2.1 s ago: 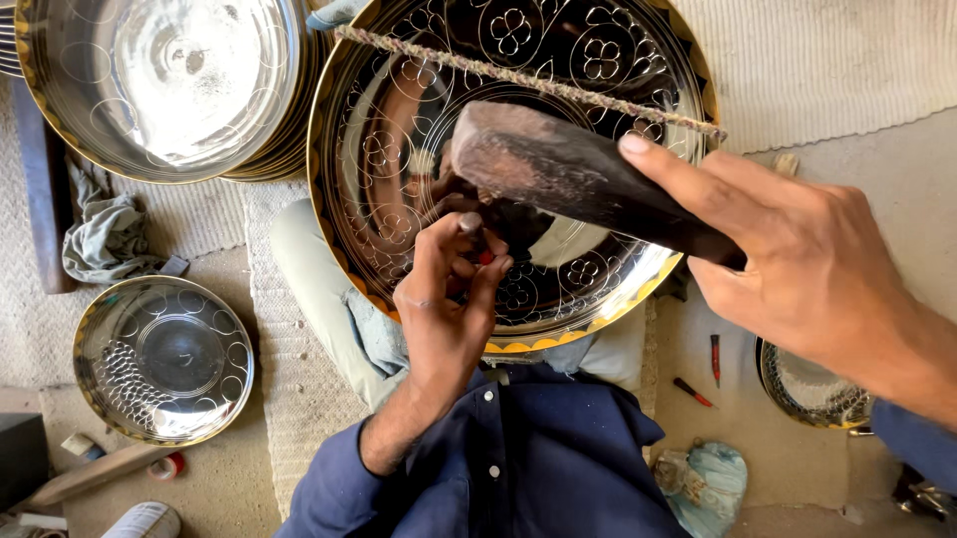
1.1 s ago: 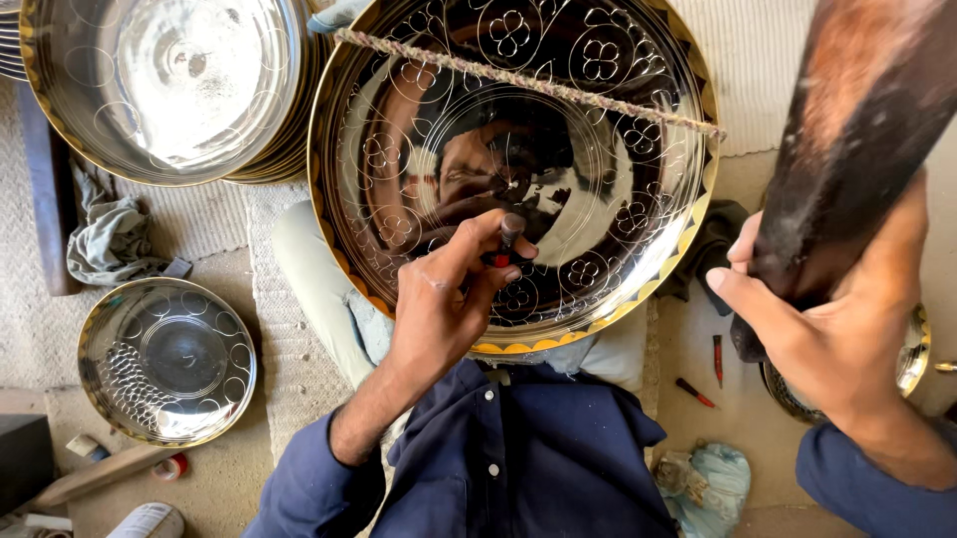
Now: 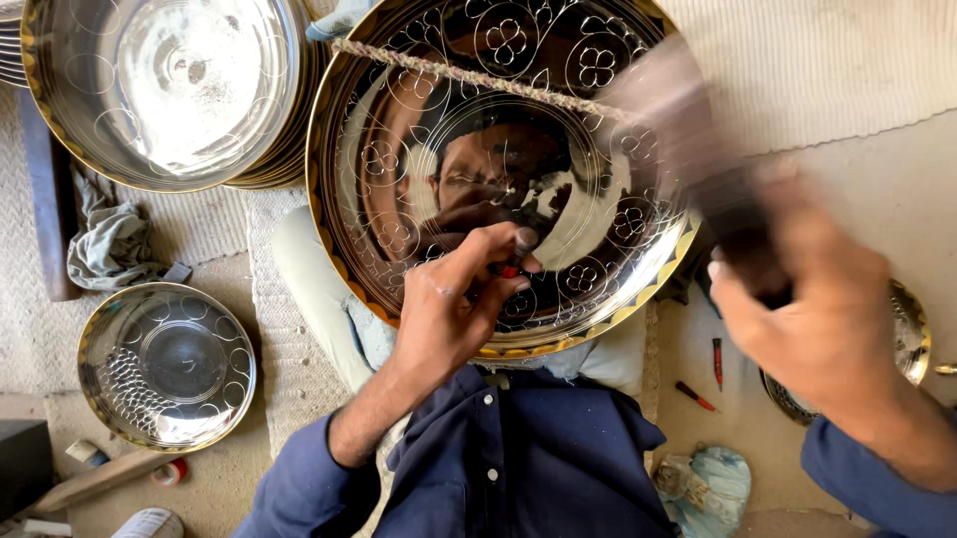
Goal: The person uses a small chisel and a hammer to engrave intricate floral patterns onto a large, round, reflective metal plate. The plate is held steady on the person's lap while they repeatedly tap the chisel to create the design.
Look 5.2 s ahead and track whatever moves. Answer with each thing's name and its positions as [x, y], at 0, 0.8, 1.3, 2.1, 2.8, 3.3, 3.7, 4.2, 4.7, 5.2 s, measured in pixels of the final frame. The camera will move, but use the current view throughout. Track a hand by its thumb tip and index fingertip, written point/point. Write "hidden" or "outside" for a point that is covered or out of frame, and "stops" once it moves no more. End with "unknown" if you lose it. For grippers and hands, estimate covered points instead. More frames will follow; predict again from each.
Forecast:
dark wooden mallet: [710, 179] [639, 360] [699, 366] [694, 334] [622, 186] [658, 254] [673, 319] [690, 355] [675, 333] [658, 256]
small chisel with red band: [514, 262] [560, 332] [575, 318] [505, 257] [479, 265] [530, 266] [567, 307] [582, 313] [578, 313] [487, 274]
left hand: [515, 279]/[519, 232] [537, 336]/[600, 336] [552, 328]/[625, 311] [511, 284]/[507, 226] [501, 278]/[471, 242] [528, 288]/[541, 230] [545, 320]/[605, 288] [547, 321]/[621, 300] [548, 323]/[614, 300] [512, 284]/[477, 243]
right hand: [713, 258]/[742, 176] [649, 375]/[679, 358] [635, 388]/[688, 364] [665, 372]/[723, 335] [709, 270]/[676, 171] [723, 322]/[695, 221] [682, 373]/[724, 307] [665, 396]/[728, 358] [686, 381]/[715, 324] [709, 306]/[692, 234]

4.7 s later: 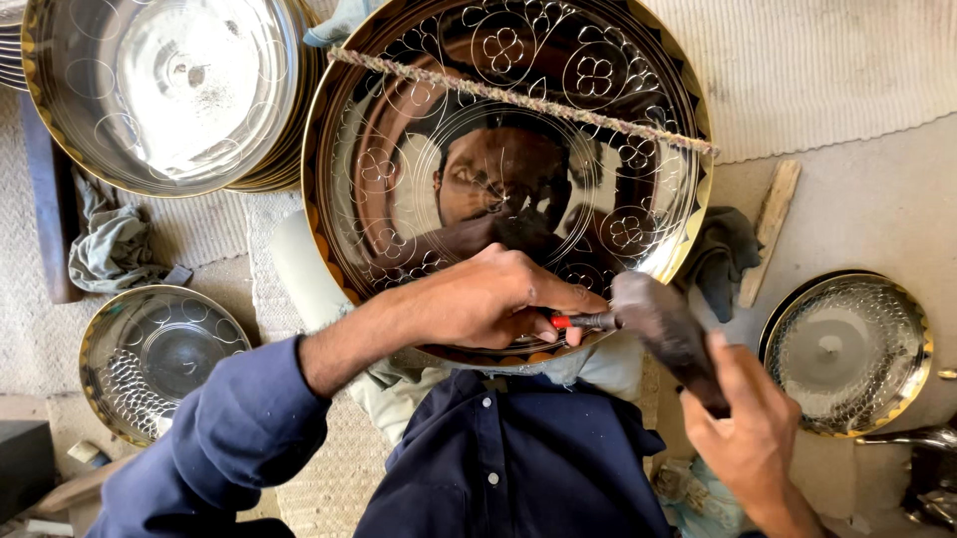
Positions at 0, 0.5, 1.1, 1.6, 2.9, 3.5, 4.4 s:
dark wooden mallet: [673, 341] [655, 265] [608, 190] [656, 274] [744, 301] [663, 189] [621, 221]
small chisel with red band: [574, 321] [483, 282] [489, 281] [541, 288] [577, 299] [509, 278] [499, 277]
left hand: [544, 331]/[610, 309] [508, 292]/[473, 252] [508, 298]/[478, 255] [538, 307]/[557, 260] [554, 318]/[604, 277] [515, 296]/[512, 247] [521, 291]/[490, 263]
right hand: [685, 389]/[713, 332] [706, 314]/[688, 243] [708, 253]/[624, 147] [744, 341]/[693, 254] [700, 363]/[766, 284] [703, 276]/[705, 145] [738, 246]/[625, 191]

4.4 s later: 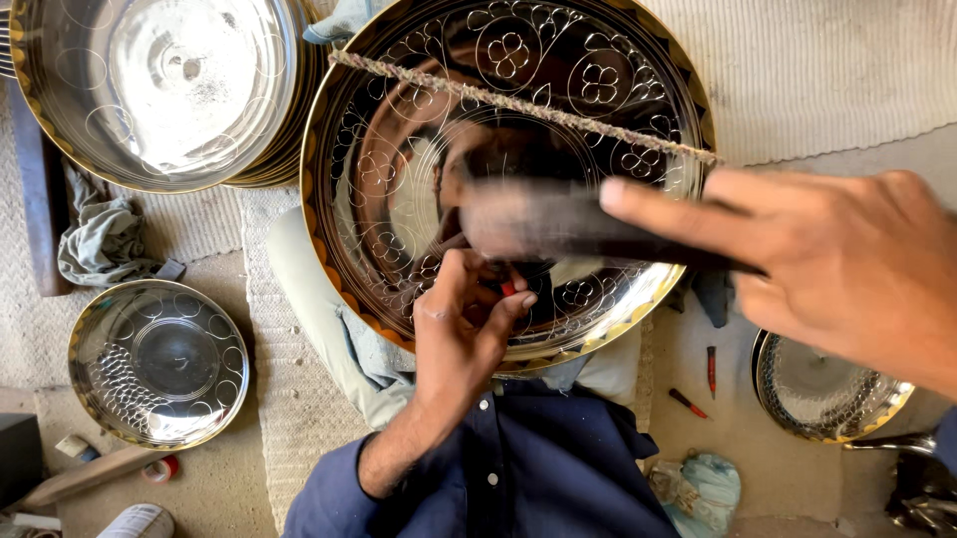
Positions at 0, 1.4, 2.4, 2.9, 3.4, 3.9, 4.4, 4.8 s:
dark wooden mallet: [628, 227] [817, 405] [656, 249] [662, 231] [824, 365] [698, 384] [797, 444] [682, 361]
small chisel with red band: [504, 281] [607, 327] [522, 280] [526, 263] [593, 297] [601, 340] [605, 338] [599, 321]
left hand: [526, 296]/[495, 267] [576, 328]/[650, 315] [531, 292]/[520, 245] [537, 278]/[529, 230] [568, 309]/[632, 275] [569, 344]/[642, 346] [579, 344]/[649, 347] [572, 319]/[639, 319]
right hand: [744, 255]/[633, 198] [711, 394]/[822, 379] [710, 277]/[648, 193] [721, 319]/[687, 185] [703, 405]/[785, 378] [669, 412]/[734, 405] [687, 405]/[786, 409] [673, 394]/[717, 375]

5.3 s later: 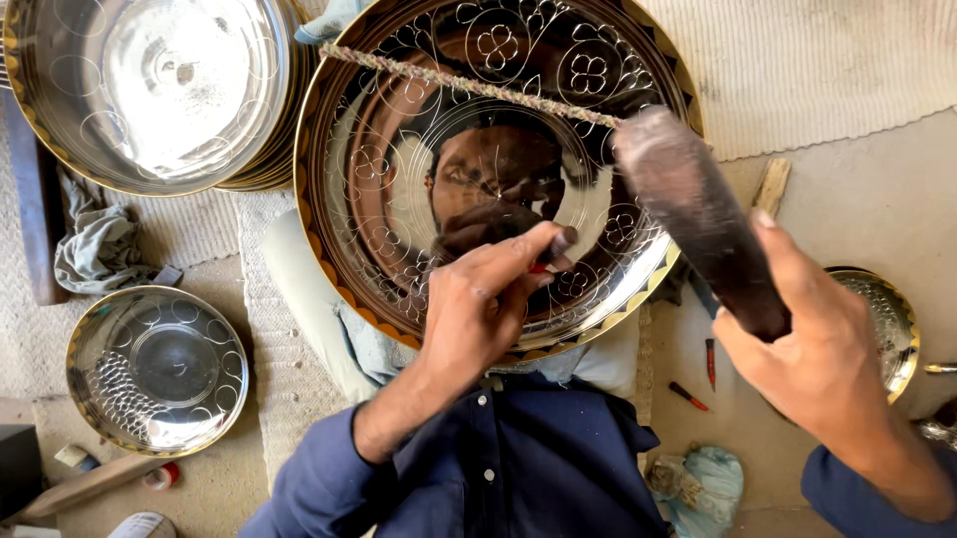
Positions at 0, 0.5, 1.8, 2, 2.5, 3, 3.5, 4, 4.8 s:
dark wooden mallet: [706, 224] [650, 247] [833, 330] [743, 254] [638, 247] [857, 288] [716, 263] [722, 106] [714, 288]
small chisel with red band: [546, 259] [516, 258] [574, 280] [567, 268] [515, 258] [577, 277] [522, 259] [504, 276] [578, 289]
left hand: [528, 275]/[553, 224] [526, 274]/[514, 216] [548, 299]/[601, 265] [540, 287]/[584, 245] [524, 271]/[517, 224] [540, 290]/[602, 247] [537, 282]/[520, 221] [526, 289]/[496, 246] [571, 316]/[600, 257]
right hand: [721, 309]/[760, 209] [751, 299]/[682, 223] [713, 356]/[801, 320] [707, 324]/[782, 232] [721, 311]/[674, 227] [733, 337]/[841, 274] [701, 315]/[763, 243] [712, 241]/[792, 88] [732, 347]/[745, 254]

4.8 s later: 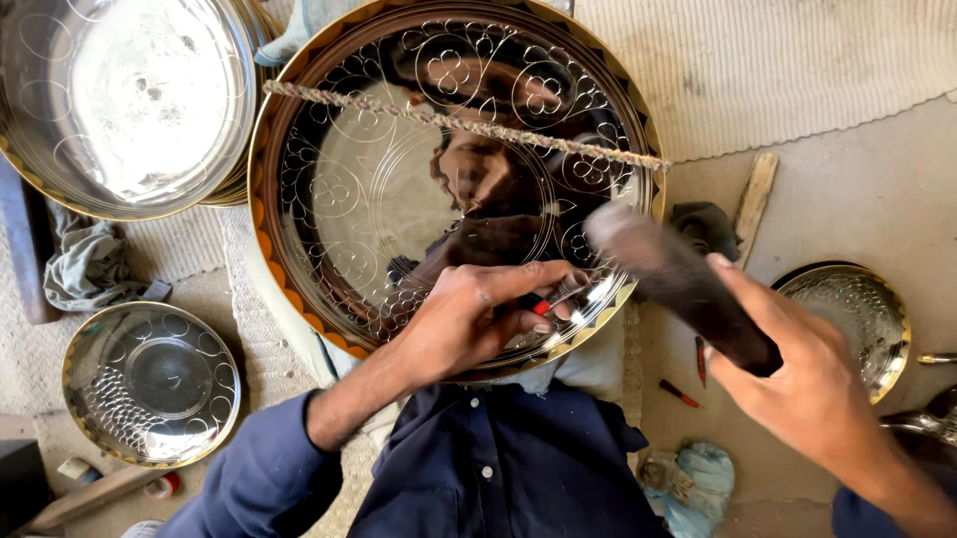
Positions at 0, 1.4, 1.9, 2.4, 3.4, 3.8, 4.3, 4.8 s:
dark wooden mallet: [688, 291] [698, 345] [636, 261] [608, 226] [699, 316] [668, 349] [678, 242] [624, 215]
small chisel with red band: [550, 299] [572, 324] [524, 287] [477, 283] [573, 305] [570, 327] [534, 274] [470, 267]
left hand: [545, 326]/[570, 266] [553, 341]/[609, 313] [516, 301]/[529, 256] [500, 288]/[463, 263] [558, 319]/[611, 297] [548, 332]/[612, 320] [516, 289]/[547, 241] [495, 279]/[466, 249]
right hand: [709, 350]/[716, 257] [687, 387]/[735, 338] [712, 311]/[670, 237] [676, 239]/[572, 183] [698, 362]/[741, 299] [698, 372]/[717, 347] [689, 302]/[721, 212] [709, 224]/[602, 168]

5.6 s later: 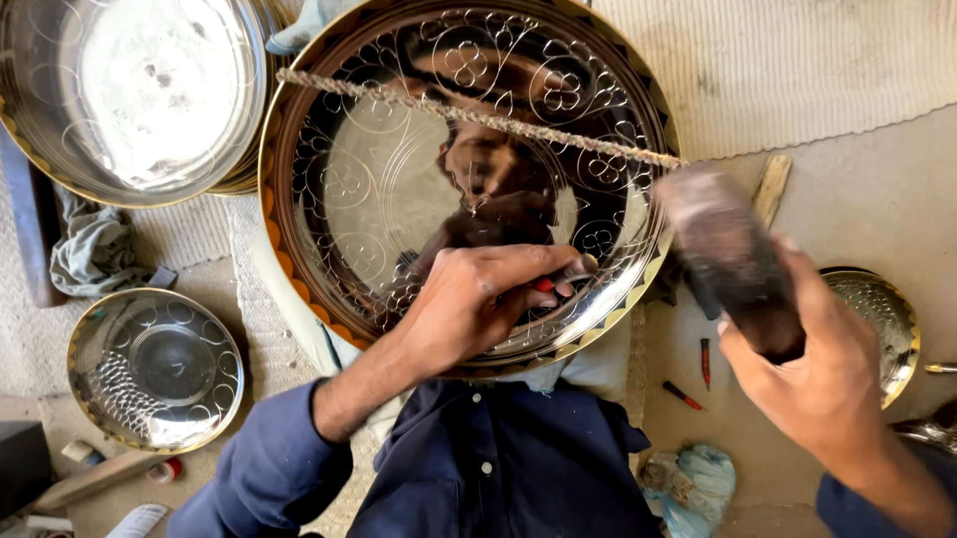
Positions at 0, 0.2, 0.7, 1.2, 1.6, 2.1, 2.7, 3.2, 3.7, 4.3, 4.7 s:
dark wooden mallet: [733, 266] [694, 295] [680, 357] [731, 254] [721, 204] [676, 254] [754, 286] [765, 259] [695, 312] [689, 274] [669, 238]
small chisel with red band: [556, 279] [566, 288] [578, 325] [552, 279] [514, 272] [484, 257] [554, 247] [579, 258] [596, 279] [581, 267] [531, 252]
left hand: [537, 294]/[576, 255] [544, 308]/[592, 269] [553, 332]/[618, 320] [524, 291]/[572, 245] [509, 288]/[521, 250] [512, 265]/[508, 242] [542, 265]/[567, 210] [561, 277]/[599, 226] [578, 295]/[634, 264] [544, 273]/[611, 236] [530, 265]/[537, 208]
right hand: [730, 320]/[782, 238] [696, 350]/[734, 279] [698, 381]/[726, 353] [706, 324]/[764, 231] [739, 289]/[682, 203] [672, 303]/[722, 238] [675, 345]/[750, 295] [734, 336]/[784, 267] [703, 363]/[772, 316] [721, 326]/[774, 259] [732, 280]/[723, 187]

